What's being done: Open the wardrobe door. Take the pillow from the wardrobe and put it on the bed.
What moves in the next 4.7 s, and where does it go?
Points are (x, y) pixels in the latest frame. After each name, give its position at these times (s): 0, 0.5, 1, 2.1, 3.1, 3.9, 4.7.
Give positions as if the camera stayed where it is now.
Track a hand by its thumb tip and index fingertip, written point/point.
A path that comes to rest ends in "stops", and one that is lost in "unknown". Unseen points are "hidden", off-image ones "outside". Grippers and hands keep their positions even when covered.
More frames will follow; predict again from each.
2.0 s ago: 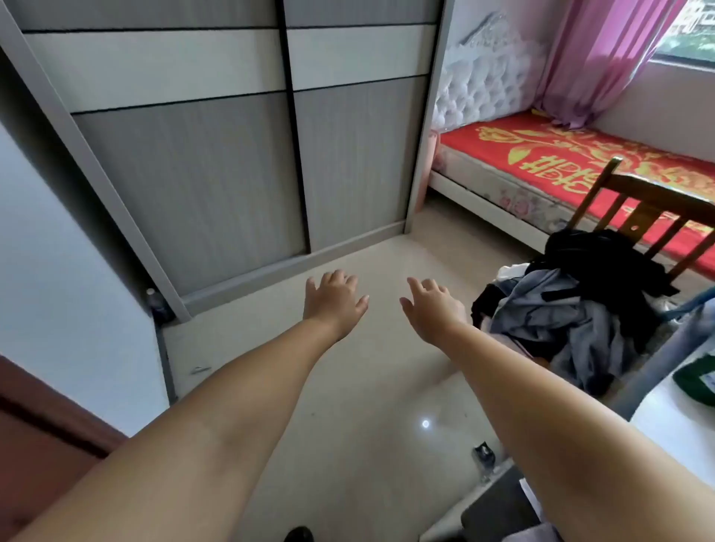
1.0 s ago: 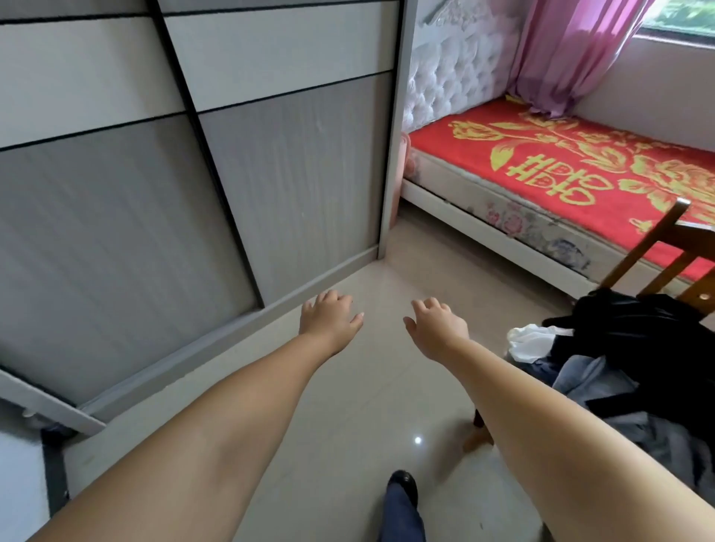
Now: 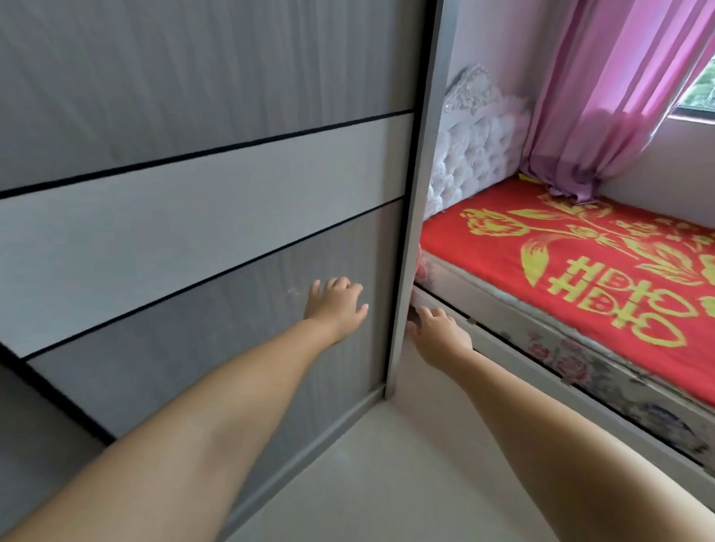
gray sliding wardrobe door with white stripe: (251, 212) (251, 212) (275, 181) (84, 247) outside outside outside
left hand: (365, 303)/(358, 288) (394, 191)/(398, 181) (403, 177)/(413, 166) (287, 210)/(286, 216) (46, 286)/(52, 302) (57, 334)/(69, 330) (283, 312)/(274, 305)
right hand: (413, 320)/(420, 316) (391, 201)/(406, 198) (395, 188)/(405, 197) (295, 239)/(299, 241) (86, 324)/(110, 320) (145, 329)/(160, 328) (310, 298)/(307, 286)

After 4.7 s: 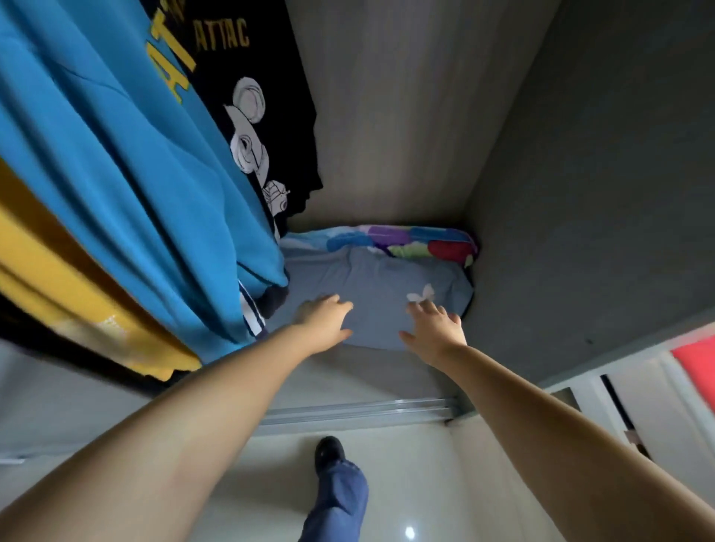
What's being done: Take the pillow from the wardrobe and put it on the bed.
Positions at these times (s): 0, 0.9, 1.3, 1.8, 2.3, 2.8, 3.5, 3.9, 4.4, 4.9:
blue pillow with butterfly: (369, 296) (360, 285) (357, 300) (361, 333) (399, 373) outside outside outside outside outside
left hand: (352, 332)/(349, 309) (339, 280)/(338, 255) (333, 297)/(333, 284) (325, 318)/(329, 317) (369, 326)/(374, 332) (546, 489)/(550, 494) outside outside outside outside
right hand: (400, 330)/(407, 305) (372, 282)/(381, 260) (373, 301)/(379, 284) (384, 335)/(387, 334) (434, 385)/(435, 383) outside outside outside outside outside

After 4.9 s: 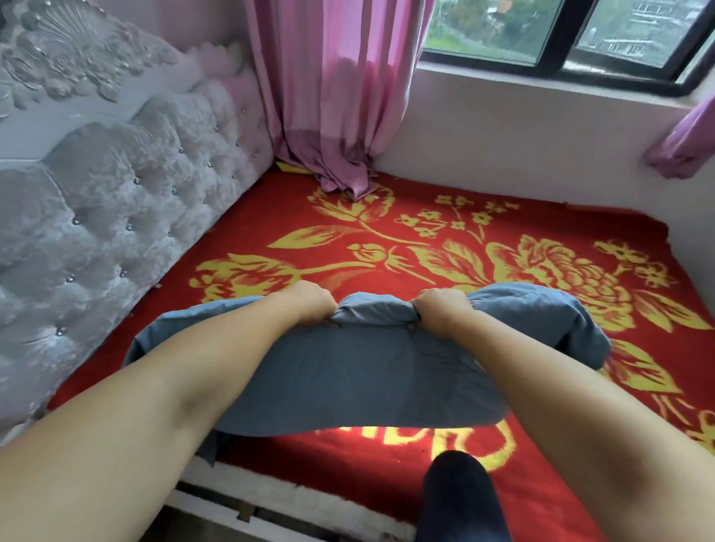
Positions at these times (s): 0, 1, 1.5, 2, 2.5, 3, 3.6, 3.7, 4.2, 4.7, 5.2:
blue pillow with butterfly: (371, 364) (413, 215) (376, 200) (359, 187) (369, 151) (341, 134) (316, 115) (317, 112) (303, 158) (302, 165) (307, 167)
left hand: (322, 310)/(320, 313) (368, 186)/(368, 194) (333, 173)/(335, 179) (324, 169)/(318, 172) (337, 139)/(333, 144) (312, 128)/(299, 131) (291, 108)/(277, 108) (292, 105)/(279, 106) (271, 144)/(262, 148) (272, 187)/(255, 189) (277, 202)/(273, 224)
right hand: (415, 314)/(415, 314) (432, 181)/(431, 184) (394, 165)/(396, 168) (371, 150)/(375, 152) (382, 129)/(386, 128) (344, 99)/(343, 105) (313, 85)/(319, 81) (312, 83)/(317, 70) (288, 126)/(280, 128) (299, 164)/(292, 157) (310, 168)/(301, 162)

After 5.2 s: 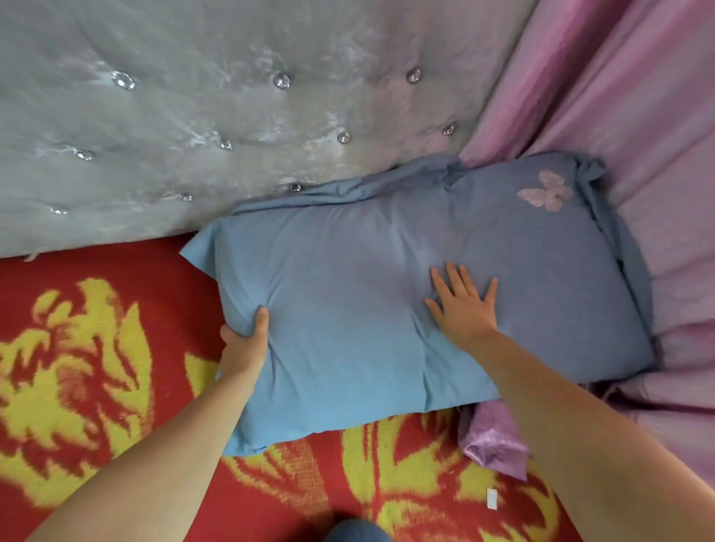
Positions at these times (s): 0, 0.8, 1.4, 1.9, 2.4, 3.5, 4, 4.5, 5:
blue pillow with butterfly: (411, 296) (384, 307) stops
left hand: (263, 310)/(232, 329) (159, 72)/(175, 27) outside unknown
right hand: (428, 297)/(434, 267) (342, 66)/(359, 47) (630, 21)/(656, 22) unknown

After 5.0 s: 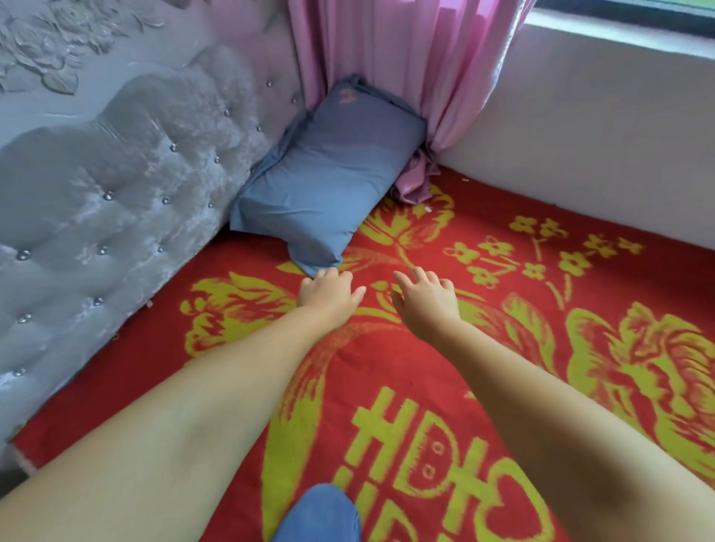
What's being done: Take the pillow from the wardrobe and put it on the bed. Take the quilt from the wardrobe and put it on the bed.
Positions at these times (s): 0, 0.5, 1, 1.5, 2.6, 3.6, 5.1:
left hand: (362, 285)/(346, 282) (400, 343)/(374, 334) outside outside unknown
right hand: (394, 288)/(396, 272) (463, 347)/(454, 322) (227, 480)/(237, 449) outside unknown

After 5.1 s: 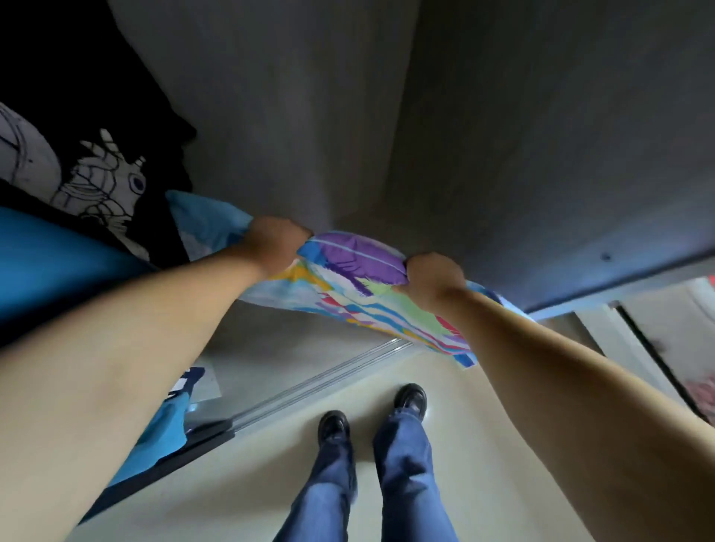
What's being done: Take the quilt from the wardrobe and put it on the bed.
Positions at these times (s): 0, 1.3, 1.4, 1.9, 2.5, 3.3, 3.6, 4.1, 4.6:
multicolored feather-print pillow: (349, 288) outside outside outside outside outside outside outside outside
left hand: (294, 248)/(294, 248) outside outside outside outside outside outside (714, 83)/(696, 62) outside
right hand: (393, 281)/(406, 271) outside outside outside outside outside outside outside outside

